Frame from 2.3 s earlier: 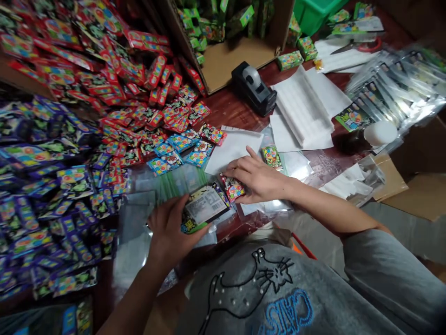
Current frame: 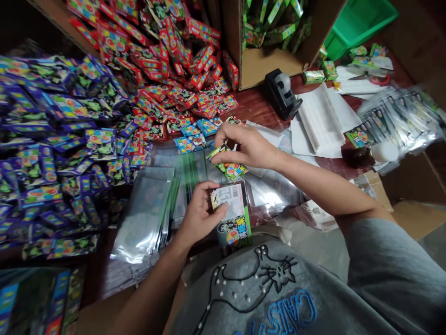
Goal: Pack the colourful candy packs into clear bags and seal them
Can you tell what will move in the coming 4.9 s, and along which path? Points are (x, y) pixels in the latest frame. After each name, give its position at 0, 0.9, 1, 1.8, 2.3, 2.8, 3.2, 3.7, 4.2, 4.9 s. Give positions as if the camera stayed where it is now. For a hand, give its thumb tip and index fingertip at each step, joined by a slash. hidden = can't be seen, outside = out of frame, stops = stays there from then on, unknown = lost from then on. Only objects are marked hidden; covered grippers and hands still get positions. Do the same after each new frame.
clear bag with green and black print: (231, 216) (223, 219) (221, 219) (220, 222) (224, 223) (229, 207) (228, 191) (228, 191) (228, 191) (218, 216)
green candy pack: (229, 164) (211, 190) (209, 190) hidden hidden hidden hidden hidden hidden hidden
white sticker sheet: (265, 138) (265, 138) (265, 138) (265, 138) (265, 138) (265, 138) (265, 138) (266, 152) (264, 156) (264, 156)
left hand: (226, 205)/(216, 189) (220, 211)/(197, 199) (217, 210)/(194, 198) (198, 203)/(189, 188) (210, 192)/(207, 195) (218, 191)/(213, 192) (224, 156)/(222, 153) (265, 126)/(254, 109) (253, 136)/(248, 114) (204, 193)/(208, 189)
right hand: (211, 166)/(215, 151) (211, 193)/(197, 192) (211, 193)/(198, 185) (225, 196)/(219, 187) (223, 195)/(227, 191) (235, 190)/(234, 190) (265, 133)/(269, 130) (289, 128)/(290, 133) (293, 123)/(298, 109) (210, 190)/(200, 158)

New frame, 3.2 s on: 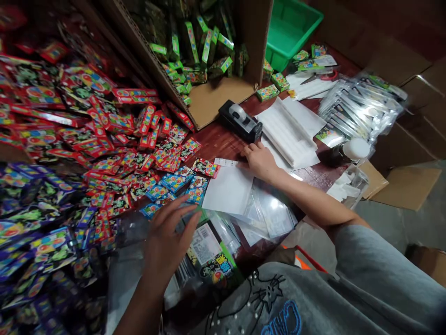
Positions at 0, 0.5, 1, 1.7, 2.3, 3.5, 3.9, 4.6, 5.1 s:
clear bag with green and black print: (212, 253) (212, 253) (212, 253) (210, 285) (208, 304) (218, 301) (218, 311) (214, 317) (215, 316)
white sticker sheet: (229, 188) (243, 188) stops
left hand: (198, 213)/(196, 209) (233, 164)/(218, 146) (224, 177)/(212, 156) (188, 262)/(193, 251) (191, 278)/(186, 271) (188, 288)/(193, 274) (191, 293)/(194, 284) (198, 295)/(196, 286) (196, 294)/(196, 281)
right hand: (238, 163)/(242, 158) (255, 163)/(259, 164) (255, 164)/(256, 145) (191, 261)/(171, 229) (192, 266)/(150, 255) (220, 271)/(205, 243) (211, 287)/(201, 231) (206, 292)/(200, 269) (201, 287)/(201, 279)

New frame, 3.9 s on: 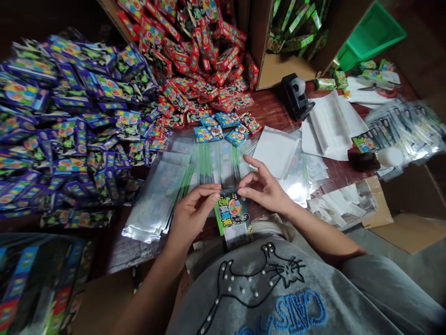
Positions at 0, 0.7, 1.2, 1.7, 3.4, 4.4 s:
clear bag with green and black print: (233, 218) (233, 217) (229, 221) (172, 245) hidden hidden
left hand: (219, 195)/(218, 195) (225, 198)/(221, 196) (223, 198)/(221, 194) (165, 232)/(187, 220) unknown
right hand: (238, 196)/(241, 157) (242, 188)/(238, 175) (230, 193)/(230, 189) (178, 196)/(164, 180) (226, 189)/(222, 179) (194, 171)/(189, 152)

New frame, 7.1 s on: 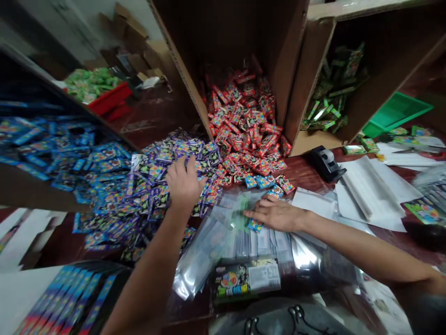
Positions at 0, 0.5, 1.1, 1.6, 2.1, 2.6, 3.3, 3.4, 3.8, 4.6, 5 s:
clear bag with green and black print: (245, 279) (245, 279) (245, 279) (245, 279) (245, 279) (245, 279) (245, 279) (259, 274) (219, 295) (234, 270) (231, 271)
blue candy pack: (255, 223) (261, 211) (261, 211) (253, 225) (251, 234) (251, 234) (251, 234) (251, 234) (243, 238) (250, 258) (248, 260)
purple candy pack: hidden (217, 198) (230, 216) (263, 227) (260, 225) (260, 225) (260, 225) (260, 225) (261, 227) (263, 229) (261, 256)
red candy pack: (284, 184) (284, 184) (284, 184) (284, 184) (289, 181) (280, 204) (279, 226) stops
left hand: (206, 175)/(193, 159) (221, 208)/(212, 197) (231, 214)/(223, 207) (254, 238)/(250, 208) (292, 188)/(285, 165) (282, 207)/(282, 186) (248, 294)/(256, 251) (257, 297)/(260, 262) (225, 309)/(210, 271) (234, 289)/(228, 249) (233, 293)/(229, 248)
right hand: (259, 222)/(243, 213) (253, 173)/(249, 158) (244, 241)/(249, 191) (262, 221)/(256, 203) (312, 148)/(305, 140) unknown

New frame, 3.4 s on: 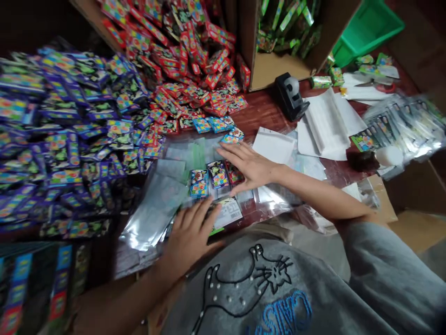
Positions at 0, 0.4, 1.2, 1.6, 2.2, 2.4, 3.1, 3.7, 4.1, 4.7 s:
clear bag with green and black print: (220, 215) (180, 239) (195, 217) (190, 219) (194, 214) (210, 217) (208, 209) (209, 203) (218, 206) (220, 212)
blue candy pack: (199, 183) (197, 186) (207, 203) (203, 205) hidden hidden hidden hidden hidden hidden
purple candy pack: (218, 174) (219, 175) (221, 176) (218, 199) (217, 193) (226, 207) hidden hidden hidden hidden
red candy pack: (235, 173) (235, 173) (235, 173) (235, 173) (235, 173) (235, 173) (233, 191) (229, 188) (236, 196) (230, 184)
left hand: (219, 232)/(220, 205) (188, 248)/(164, 224) (197, 231)/(184, 200) (194, 235)/(182, 199) (199, 226)/(184, 192) (205, 229)/(198, 193) (209, 224)/(199, 190) (210, 214)/(200, 182) (222, 214)/(209, 182) (222, 194)/(219, 191)
right hand: (231, 196)/(216, 150) (203, 196)/(192, 167) (227, 197)/(209, 166) (228, 210)/(202, 197) (223, 208)/(204, 186) (229, 220)/(208, 203) (241, 204)/(220, 182) (237, 196)/(218, 177) (233, 215)/(219, 183) (255, 187)/(233, 158)

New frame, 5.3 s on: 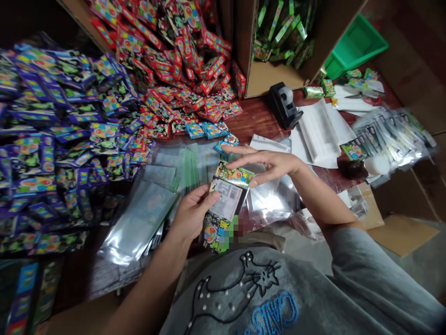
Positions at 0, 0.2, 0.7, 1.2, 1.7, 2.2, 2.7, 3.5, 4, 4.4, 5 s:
clear bag with green and black print: (222, 214) (219, 210) (214, 223) (222, 220) (227, 212) (240, 201) (251, 196) (248, 200) (242, 210) (199, 173) (222, 223)
green candy pack: (235, 174) (219, 166) hidden hidden hidden hidden hidden hidden hidden hidden hidden
white sticker sheet: (269, 145) (269, 145) (269, 145) (269, 145) (269, 145) (269, 145) (265, 160) stops
left hand: (220, 193)/(220, 189) (213, 189)/(212, 185) (207, 208)/(192, 189) (205, 198)/(203, 193) (216, 186)/(212, 186) (233, 179)/(230, 182) (248, 177)/(245, 179) (247, 183)/(243, 179) (242, 193)/(234, 187) (181, 195)/(162, 182) (208, 225)/(200, 213)
right hand: (251, 190)/(227, 173) (236, 174)/(221, 157) (226, 199)/(221, 184) (229, 197)/(228, 187) (226, 188)/(232, 184) (251, 186)/(248, 185) (258, 137)/(255, 133) (257, 177)/(250, 162) (244, 186)/(235, 163) (246, 190)/(264, 151) (225, 196)/(246, 150)

